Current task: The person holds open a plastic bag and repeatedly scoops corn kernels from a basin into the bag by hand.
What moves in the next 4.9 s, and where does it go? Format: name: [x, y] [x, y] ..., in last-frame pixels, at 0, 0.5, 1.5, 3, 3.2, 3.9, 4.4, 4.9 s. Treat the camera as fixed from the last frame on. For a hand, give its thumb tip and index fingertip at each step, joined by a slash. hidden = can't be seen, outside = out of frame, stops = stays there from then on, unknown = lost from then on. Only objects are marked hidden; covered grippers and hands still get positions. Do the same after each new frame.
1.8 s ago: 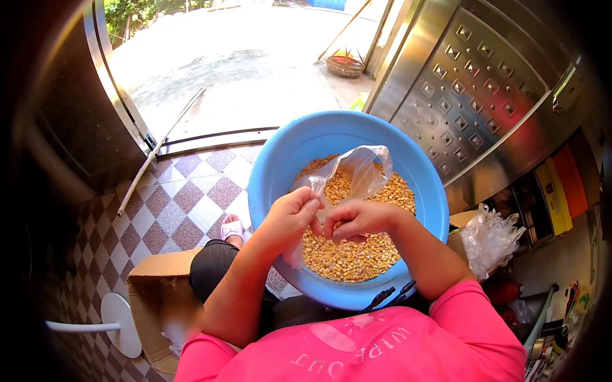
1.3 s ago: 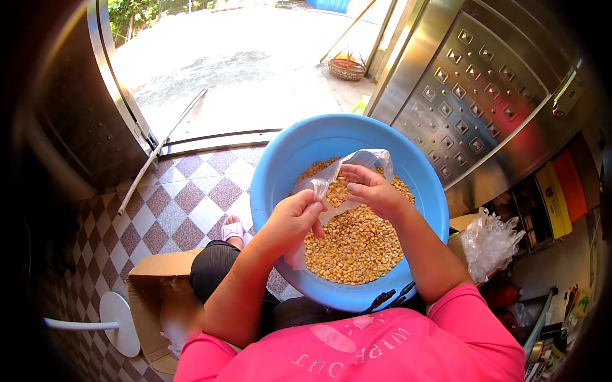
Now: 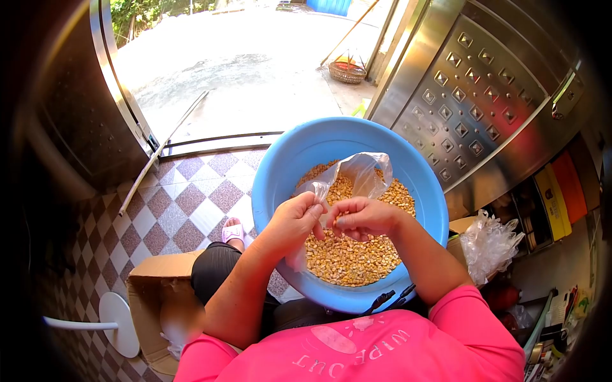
right hand: [340, 224]/[329, 224] [358, 179]/[349, 162] [336, 269]/[333, 270] [333, 261]/[329, 255] [333, 276]/[333, 273] [347, 193]/[334, 190] [351, 187]/[343, 167] [342, 252]/[340, 248]

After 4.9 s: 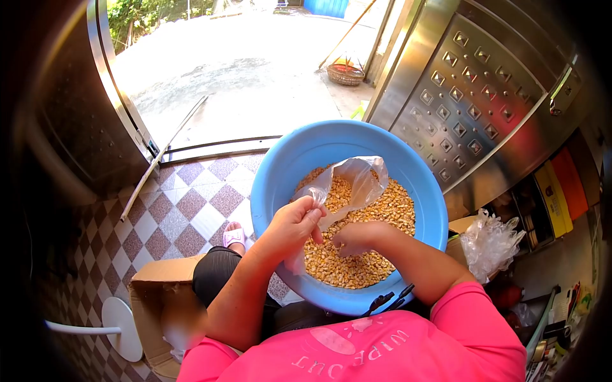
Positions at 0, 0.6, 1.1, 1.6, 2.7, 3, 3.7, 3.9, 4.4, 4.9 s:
clear plastic bag: [344, 190] [343, 191] [333, 179] [343, 182] [342, 188] [337, 175] [343, 185] stops
right hand: [342, 255]/[339, 251] [334, 264]/[331, 265] [349, 186]/[337, 178] [345, 215]/[332, 214] [336, 248]/[330, 251] [346, 190]/[333, 186] [345, 226]/[334, 229] [332, 258]/[321, 255] [334, 270]/[325, 271] [340, 230]/[328, 229]

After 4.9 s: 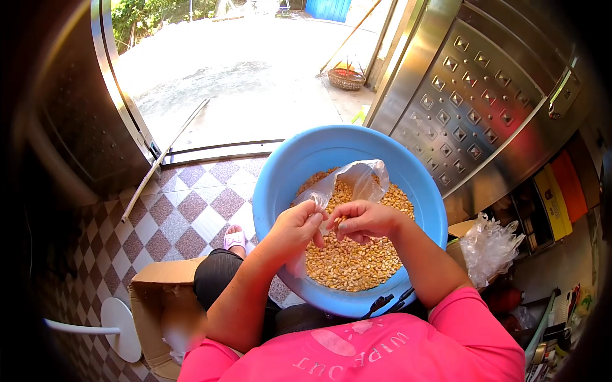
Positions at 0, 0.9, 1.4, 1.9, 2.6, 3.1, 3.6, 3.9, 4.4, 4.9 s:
right hand: [341, 233]/[329, 232] [334, 256]/[322, 254] [337, 277]/[328, 276] [340, 249]/[330, 249] [344, 209]/[333, 204] [345, 267]/[340, 263] [339, 275]/[334, 277] [340, 229]/[332, 231] [352, 189]/[345, 174] [328, 261]/[315, 250]

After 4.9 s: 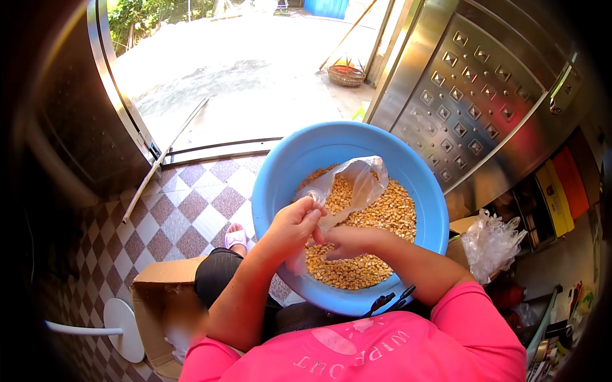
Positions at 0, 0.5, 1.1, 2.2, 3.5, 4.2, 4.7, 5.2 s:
clear plastic bag: [344, 191] [343, 190] [343, 177] [343, 189] [339, 175] [343, 190] [344, 190] [335, 189]
right hand: [328, 259]/[315, 248] [332, 273]/[326, 276] [343, 201]/[332, 196] [331, 272]/[326, 270] [347, 195]/[337, 187] [333, 270]/[327, 269] [338, 256]/[330, 257] [351, 188]/[342, 177]

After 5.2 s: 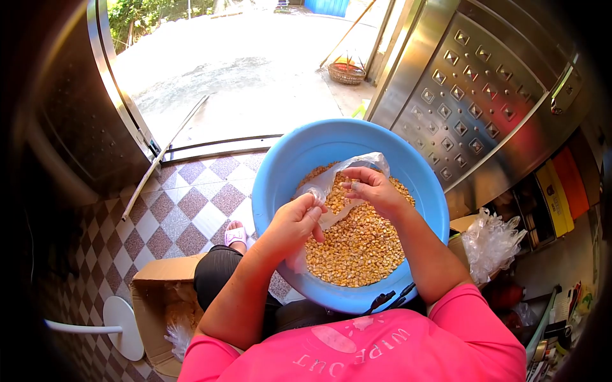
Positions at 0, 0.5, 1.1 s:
right hand: [352, 186]/[343, 175] [343, 228]/[329, 229] [337, 272]/[333, 272]

